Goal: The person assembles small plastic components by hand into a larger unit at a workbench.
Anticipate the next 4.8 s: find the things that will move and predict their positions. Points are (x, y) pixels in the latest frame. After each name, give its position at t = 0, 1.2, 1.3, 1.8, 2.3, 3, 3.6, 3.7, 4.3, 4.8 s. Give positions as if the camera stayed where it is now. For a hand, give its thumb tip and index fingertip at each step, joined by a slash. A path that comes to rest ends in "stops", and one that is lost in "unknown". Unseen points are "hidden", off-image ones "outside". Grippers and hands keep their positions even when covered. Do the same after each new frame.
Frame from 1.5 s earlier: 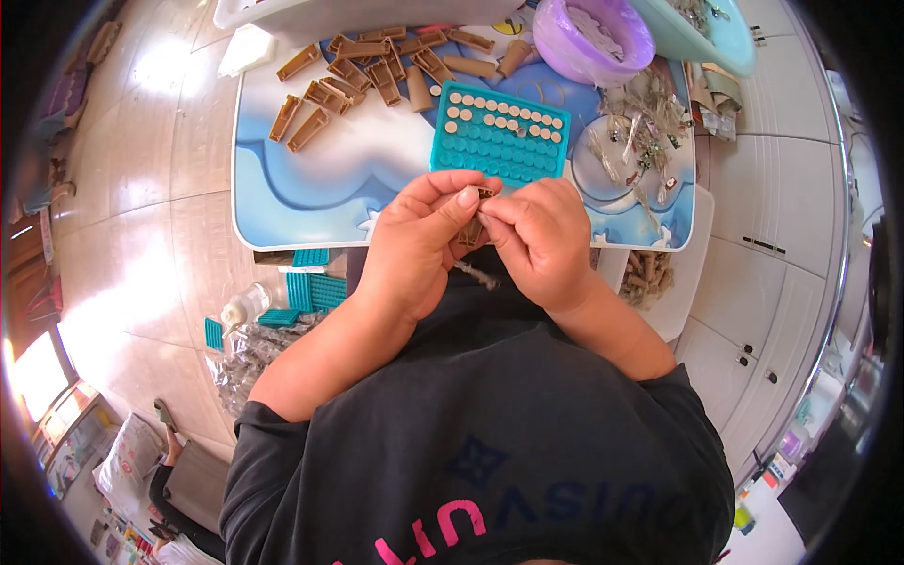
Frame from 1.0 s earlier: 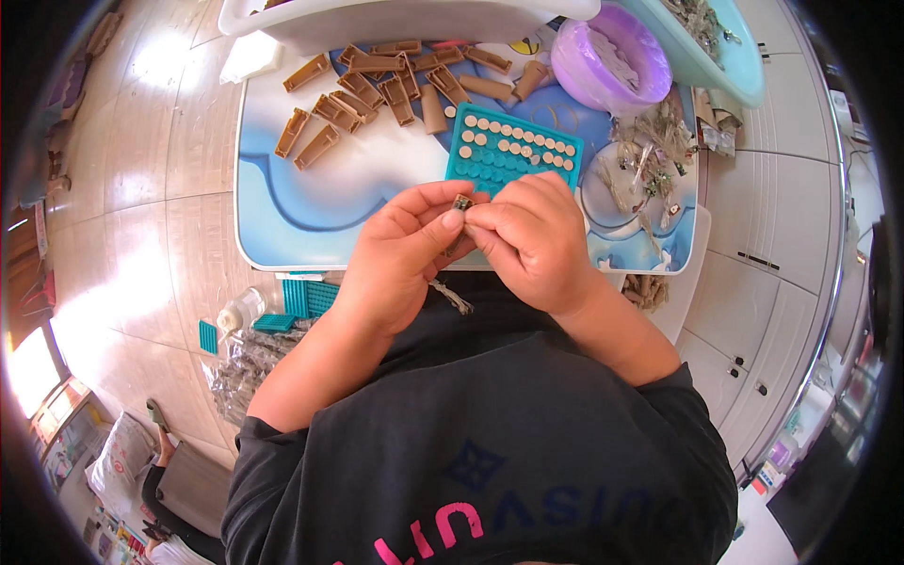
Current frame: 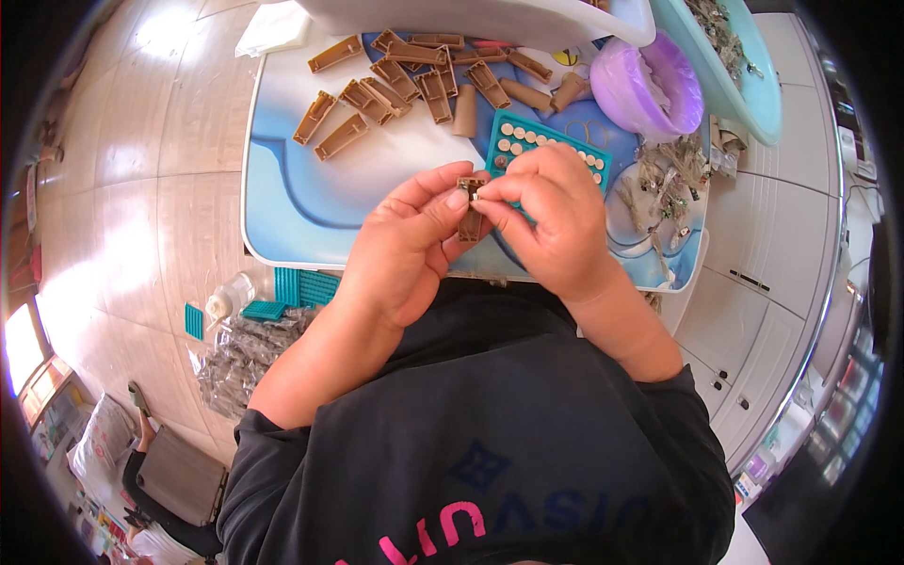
brown plastic half-shell with wire: (470, 209) (475, 213) (477, 212) (478, 213) (472, 215) (451, 224) (496, 235) (508, 243) (524, 243) (544, 236)
brown plastic half-shell cover: (340, 137) (340, 137) (340, 137) (340, 137) (340, 137) (433, 177) (526, 226) (535, 237) (542, 252) (558, 237)
button cell battery: (500, 161) (478, 199) (479, 198) (480, 199) hidden hidden hidden hidden hidden hidden
button cell battery: (517, 148) (516, 148) (516, 148) (486, 189) (473, 193) hidden hidden hidden hidden hidden
left hand: (453, 193)/(466, 169) (462, 195)/(473, 175) (462, 194)/(474, 175) (465, 195)/(474, 175) (465, 195)/(471, 179) (444, 181)/(461, 176) (489, 194)/(510, 184) (508, 202)/(527, 195) (512, 203)/(550, 199) (565, 237)/(559, 190)
right hand: (487, 201)/(501, 193) (513, 176)/(518, 165) (522, 159)/(527, 147) (496, 196)/(510, 188) (482, 199)/(492, 193) (344, 140)/(333, 129) (511, 238)/(531, 209) (521, 260)/(541, 222) (530, 282)/(568, 220) (533, 277)/(576, 217)

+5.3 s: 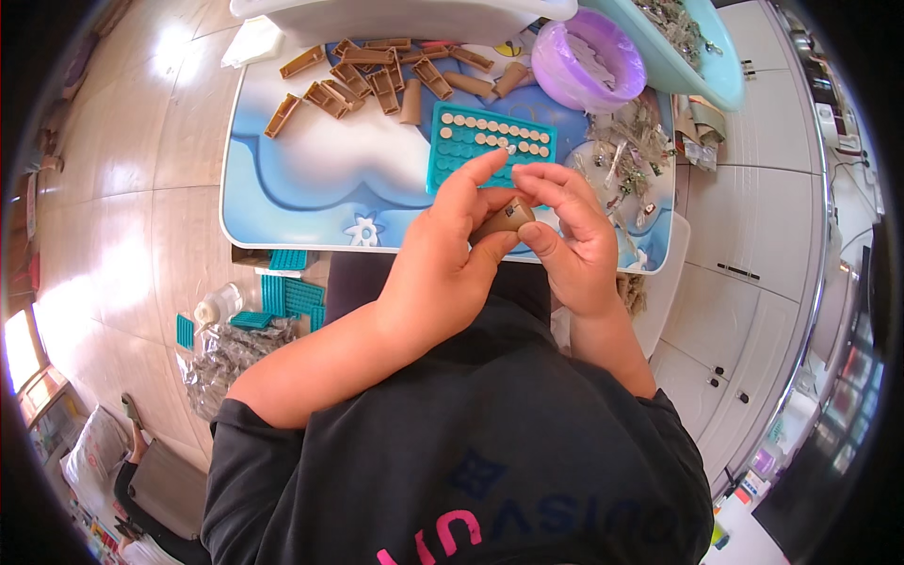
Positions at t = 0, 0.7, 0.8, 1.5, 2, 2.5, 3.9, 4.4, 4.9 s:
brown plastic half-shell with wire: (503, 223) (527, 220) (523, 214) (493, 213) (472, 213) (480, 214) (490, 217) (480, 207) (682, 189)
brown plastic half-shell cover: (507, 218) (530, 214) (526, 208) (500, 211) (477, 211) (485, 212) (495, 216) (484, 205) (685, 187)
small white plastic tab: hidden hidden hidden hidden hidden (617, 60) (514, 205) hidden hidden
left hand: (510, 233)/(498, 160) (510, 243)/(502, 191) (508, 237)/(501, 202) (491, 195)/(511, 176) (473, 180)/(496, 173) (475, 180)/(502, 182) (489, 183)/(513, 190) (470, 178)/(497, 183) (346, 114)/(351, 101)
right hand: (522, 230)/(530, 177) (548, 238)/(542, 191) (554, 229)/(544, 188) (596, 91)/(598, 77) (599, 49)/(594, 41) (633, 66)/(625, 51) (525, 213)/(532, 204) (509, 218)/(525, 199) (687, 229)/(699, 213)

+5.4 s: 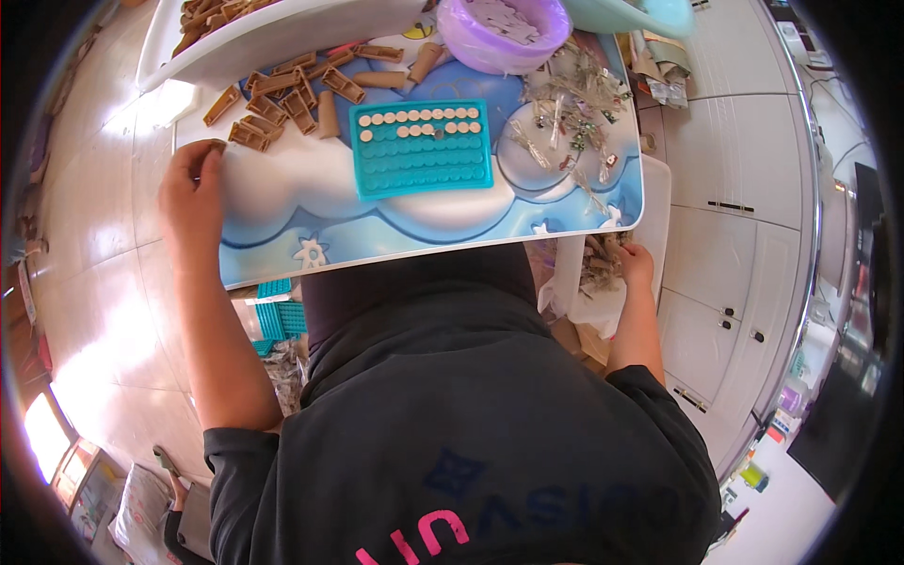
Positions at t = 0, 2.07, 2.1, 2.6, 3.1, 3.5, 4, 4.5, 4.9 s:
brown plastic half-shell: (212, 148) (430, 194) (426, 194) (404, 175) (371, 188) (434, 256) (392, 241) (415, 242) (420, 250)
LED wire bundle with circuit board: hidden (535, 175) (534, 175) (463, 282) (432, 277) (427, 313) (419, 323) (410, 306) (407, 300)
left hand: (211, 151)/(209, 142) (467, 189)/(483, 205) (462, 187)/(478, 203) (433, 166)/(457, 170) (395, 175)/(413, 202) (462, 265)/(449, 280) (358, 173)/(424, 178) (383, 190)/(423, 174) (414, 214)/(430, 181)
right hand: (624, 246)/(628, 246) (576, 165)/(554, 141) (579, 161)/(559, 139) (476, 261)/(472, 260) (476, 265)/(455, 260) (466, 240)/(462, 219) (450, 233)/(455, 227) (435, 218)/(446, 214) (439, 224)/(449, 219)

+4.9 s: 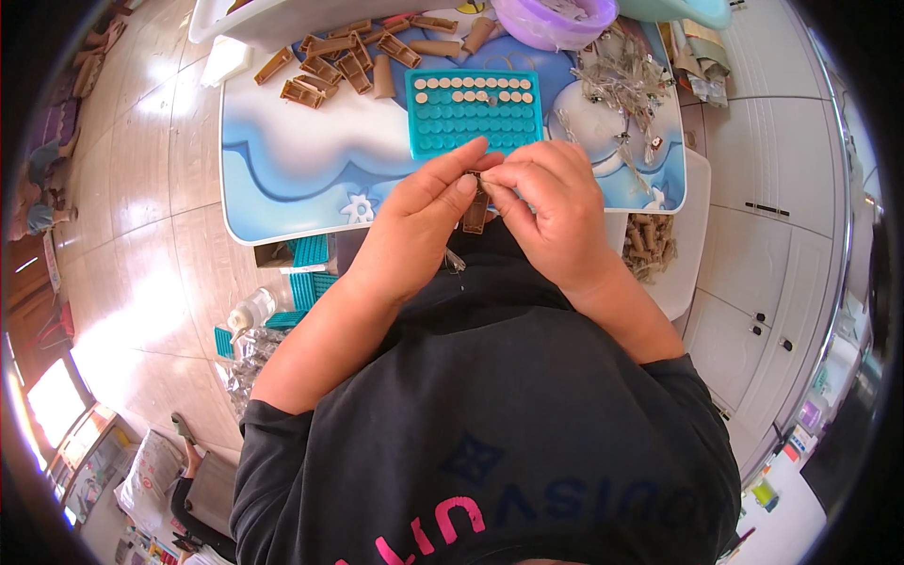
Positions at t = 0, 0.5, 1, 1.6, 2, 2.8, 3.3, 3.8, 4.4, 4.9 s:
brown plastic half-shell: (475, 205) (478, 203) (468, 175) (464, 172) (469, 191) (433, 163) stops
LED wire bundle with circuit board: (455, 260) (454, 267) (448, 239) (469, 236) (458, 256) (433, 226) stops
button cell battery: (492, 102) (492, 102) (492, 102) (492, 102) (492, 102) (488, 106) (435, 145) stops
button cell battery: (458, 96) (458, 96) (458, 96) (458, 96) (458, 96) (458, 96) (458, 96) (448, 118) (436, 142) (434, 144)
button cell battery: (421, 97) (421, 97) (421, 97) (421, 97) (421, 97) (421, 97) (421, 97) (421, 97) (423, 98) (425, 130)
left hand: (467, 175)/(482, 147) (472, 179)/(483, 151) (454, 159)/(443, 121) (452, 153)/(445, 129) (460, 170)/(459, 153) (420, 150)/(429, 132) stops
right hand: (492, 185)/(502, 180) (497, 191)/(506, 185) (469, 222)/(487, 179) (479, 221)/(484, 201) (492, 191)/(495, 171) (494, 115)/(500, 104) (457, 144)/(454, 126) (461, 123)/(465, 109) (441, 101)/(438, 90) (442, 135)/(449, 122)

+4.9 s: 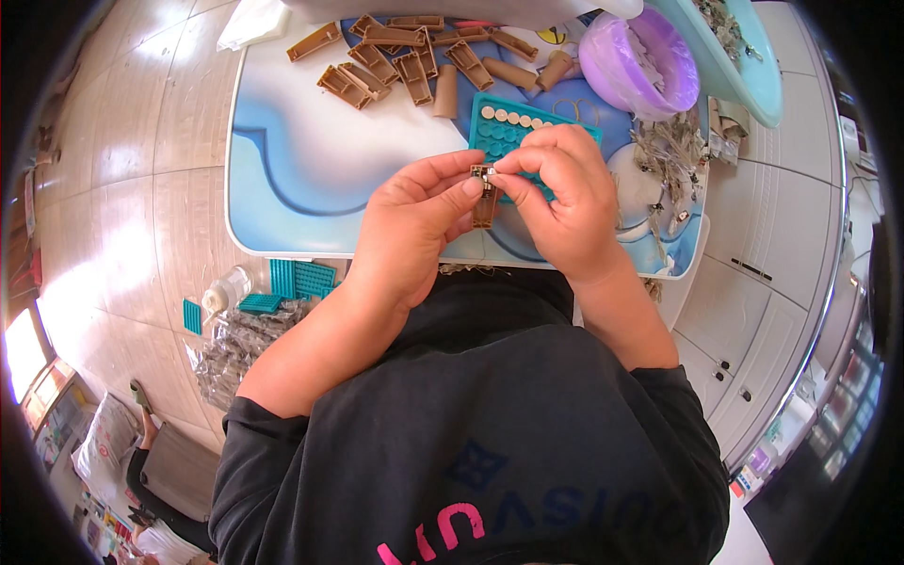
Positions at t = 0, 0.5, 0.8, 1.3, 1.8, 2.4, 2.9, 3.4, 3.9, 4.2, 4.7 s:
brown plastic half-shell: (484, 196) (475, 202) (460, 204) (455, 194) (456, 194) (465, 206) (505, 246) (502, 233) (515, 229) (533, 248) (548, 247)
brown plastic half-shell cover: (394, 35) (394, 35) (394, 35) (394, 35) (405, 62) (487, 191) (532, 250) (521, 250) (525, 228) (538, 246) (552, 245)
LED wire bundle with circuit board: (463, 268) (467, 267) (477, 272) (455, 271) (449, 270) (466, 276) (495, 316) (493, 299) (486, 311) hidden hidden
left hand: (470, 181)/(479, 160) (472, 177)/(474, 159) (457, 174)/(468, 165) (446, 164)/(461, 154) (452, 169)/(467, 155) (453, 167)/(472, 157) (509, 211)/(527, 203) (491, 197)/(527, 190) (526, 228)/(530, 187) (539, 258)/(536, 202) (534, 254)/(530, 232)
right hand: (502, 177)/(517, 169) (495, 190)/(500, 182) (511, 122)/(514, 107) (487, 51)/(477, 35) (428, 55)/(423, 41) (488, 214)/(493, 171) (527, 295)/(538, 228) (506, 285)/(544, 213) (508, 268)/(540, 206) (550, 252)/(553, 205) (572, 253)/(566, 221)

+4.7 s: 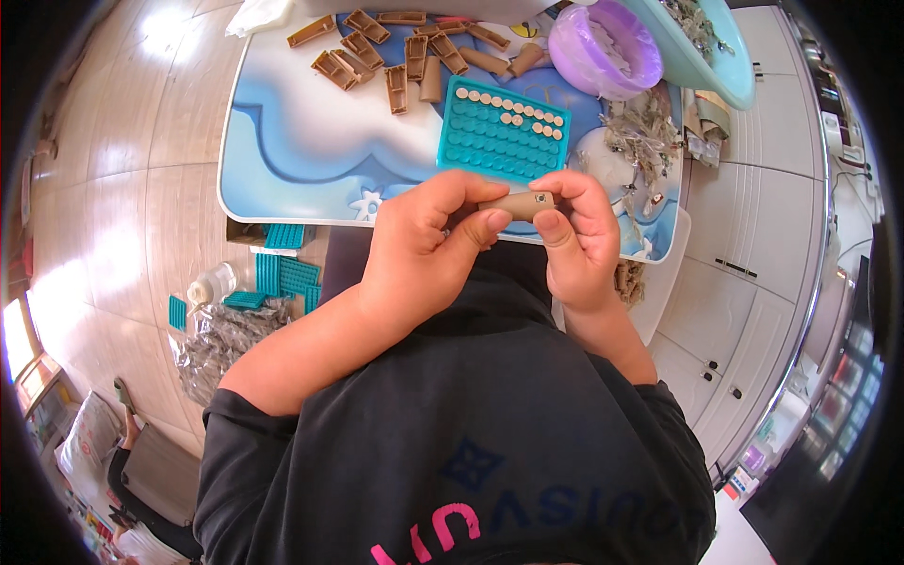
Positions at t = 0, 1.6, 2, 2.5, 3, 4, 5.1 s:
brown plastic half-shell: (516, 210) hidden (487, 200) (482, 196) (488, 198) (497, 205) (576, 213)
brown plastic half-shell cover: (518, 205) hidden (492, 198) (487, 194) (493, 196) (502, 204) (577, 208)
small white plastic tab: hidden (623, 42) (642, 39) (516, 181) (507, 184) (511, 188) (564, 215)
right hand: (538, 212)/(533, 187) (632, 45)/(625, 36) (648, 37)/(644, 34) (529, 184)/(535, 174) (514, 192)/(522, 182) (517, 185)/(527, 182) (578, 227)/(585, 204)

